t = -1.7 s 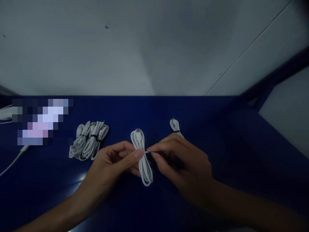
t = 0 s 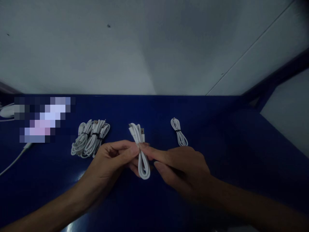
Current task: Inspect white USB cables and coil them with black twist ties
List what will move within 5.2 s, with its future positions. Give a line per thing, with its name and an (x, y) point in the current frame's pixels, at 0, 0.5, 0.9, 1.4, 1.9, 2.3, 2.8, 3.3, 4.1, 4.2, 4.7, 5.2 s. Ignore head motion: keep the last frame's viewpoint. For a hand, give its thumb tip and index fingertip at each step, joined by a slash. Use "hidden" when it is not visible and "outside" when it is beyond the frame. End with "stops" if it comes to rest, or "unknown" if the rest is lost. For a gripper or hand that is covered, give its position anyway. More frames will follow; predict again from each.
coiled white USB cable: (141, 151) (144, 156) (148, 154) (154, 150) (154, 149) (155, 146) (154, 146) (155, 147) (154, 148) (155, 146) (156, 143) (156, 147)
left hand: (143, 146)/(148, 153) (145, 150)/(152, 156) (146, 152)/(154, 163) (150, 156)/(158, 156) (149, 153)/(154, 158) (145, 158)/(149, 143) (147, 155)/(152, 145) (146, 151)/(151, 166) (151, 157)/(157, 149) (154, 161)/(156, 148) (152, 161)/(152, 147) (152, 159)/(153, 161)
right hand: (159, 162)/(138, 152) (157, 152)/(146, 134) (153, 149)/(154, 149) (152, 146)/(153, 147) (156, 135)/(157, 145) (153, 136)/(163, 144) (155, 139)/(165, 145) (158, 136)/(158, 146) (155, 136)/(156, 148) (157, 132)/(158, 145) (160, 129)/(153, 137) (158, 133)/(155, 142)

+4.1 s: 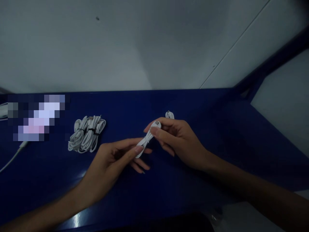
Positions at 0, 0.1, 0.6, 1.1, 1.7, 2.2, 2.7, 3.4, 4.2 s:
coiled white USB cable: (148, 139) (149, 137) (150, 134) (150, 138) (151, 140) (150, 140) (153, 137) (153, 134) (150, 140)
left hand: (145, 147)/(152, 140) (148, 151)/(151, 139) (147, 151)/(146, 138) (147, 149)/(148, 152) (150, 154)/(155, 146) (152, 154)/(155, 150) (152, 153)/(153, 150) (146, 144)/(150, 142) (146, 147)/(151, 150)
right hand: (148, 127)/(150, 139) (149, 123)/(152, 135) (153, 120)/(147, 129) (151, 124)/(149, 134) (148, 131)/(155, 138) (145, 136)/(152, 142) (151, 126)/(157, 136) (156, 122)/(151, 128) (156, 138)/(144, 138)

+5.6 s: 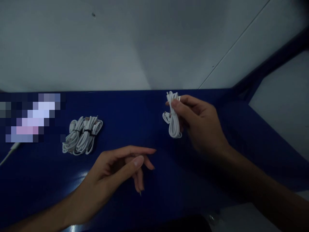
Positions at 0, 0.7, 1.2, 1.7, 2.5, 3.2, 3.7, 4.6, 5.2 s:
coiled white USB cable: (174, 115) (180, 124) (177, 122) (177, 121) (174, 122) (175, 119) stops
coiled white USB cable: (88, 132) (88, 132) (88, 132) (88, 132) (89, 123) (110, 125) (135, 147) (134, 142) (135, 139)
left hand: (145, 157)/(155, 152) (145, 156)/(154, 151) (146, 155)/(154, 151) (122, 139)/(124, 131) (91, 129)/(80, 144) (108, 133)/(106, 133) (136, 148)/(136, 146) (136, 145)/(141, 142) (138, 143)/(139, 149)
right hand: (169, 100)/(167, 110) (171, 111)/(175, 115) (165, 120)/(171, 114) (164, 117)/(171, 111) (164, 113)/(172, 110) (164, 112)/(173, 106) (143, 149)/(141, 140) (142, 153)/(141, 152) (143, 146)/(140, 136)

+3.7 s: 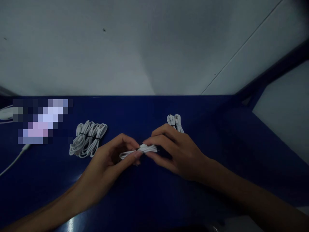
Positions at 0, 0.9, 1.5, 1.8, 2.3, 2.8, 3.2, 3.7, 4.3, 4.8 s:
coiled white USB cable: (140, 151) (139, 147) (140, 145) (141, 147) (141, 150) (142, 149) (141, 151) (140, 152) stops
black twist tie: hidden (145, 149) (145, 148) hidden hidden hidden hidden (145, 152) (144, 157) (144, 152)
left hand: (141, 152)/(141, 150) (141, 150)/(146, 147) (143, 148)/(143, 153) (143, 150)/(145, 146) (142, 150)/(147, 147) (143, 151)/(147, 147) (146, 153)/(154, 146) (144, 153)/(145, 157) (145, 156)/(141, 155) (142, 154)/(147, 147)
right hand: (148, 153)/(146, 145) (146, 157)/(145, 156) (148, 151)/(145, 141) (146, 153)/(145, 149) (145, 156)/(144, 151) (145, 156)/(143, 151) (145, 155)/(142, 152) (143, 158)/(147, 156) (145, 160)/(153, 165) (147, 154)/(154, 159)

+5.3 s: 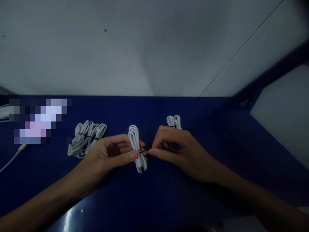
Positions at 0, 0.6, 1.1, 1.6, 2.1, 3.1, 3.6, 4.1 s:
coiled white USB cable: (138, 150) (136, 147) (138, 150) (138, 149) (131, 143) (132, 144) (127, 138) (133, 146)
black twist tie: (144, 151) (145, 148) (145, 154) (149, 154) (150, 145) (151, 148) (145, 143) (145, 148)
left hand: (141, 152)/(144, 145) (136, 146)/(146, 143) (140, 150)/(145, 147) (144, 157)/(144, 152) (139, 147)/(138, 141) (137, 147)/(136, 141) (135, 139)/(129, 136) (140, 152)/(135, 144)
right hand: (148, 153)/(155, 158) (152, 149)/(159, 153) (147, 157)/(149, 164) (152, 161)/(164, 165) (156, 148)/(156, 153) (153, 153)/(161, 165) (151, 146)/(153, 152) (149, 149)/(148, 150)

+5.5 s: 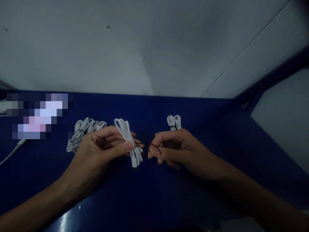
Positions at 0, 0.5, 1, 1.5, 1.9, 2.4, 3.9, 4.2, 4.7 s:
coiled white USB cable: (129, 142) (129, 136) (129, 137) (128, 139) (129, 145) (131, 143) (133, 143) (136, 143) (139, 149)
black twist tie: (152, 146) (144, 145) (143, 141) (143, 143) (149, 137) (147, 143) (148, 144) (145, 151) (142, 150)
left hand: (134, 143)/(133, 137) (136, 140)/(131, 137) (134, 141)/(131, 138) (134, 141)/(130, 137) (137, 150)/(137, 144) (138, 146)/(136, 144) (140, 145)/(138, 142) (141, 146)/(143, 144) (143, 158)/(146, 139)
right hand: (149, 154)/(149, 159) (149, 149)/(148, 155) (158, 141)/(153, 148) (156, 143)/(150, 147) (157, 132)/(154, 132) (155, 143)/(154, 146) (154, 146)/(151, 148) (150, 150)/(145, 160) (149, 145)/(147, 164)

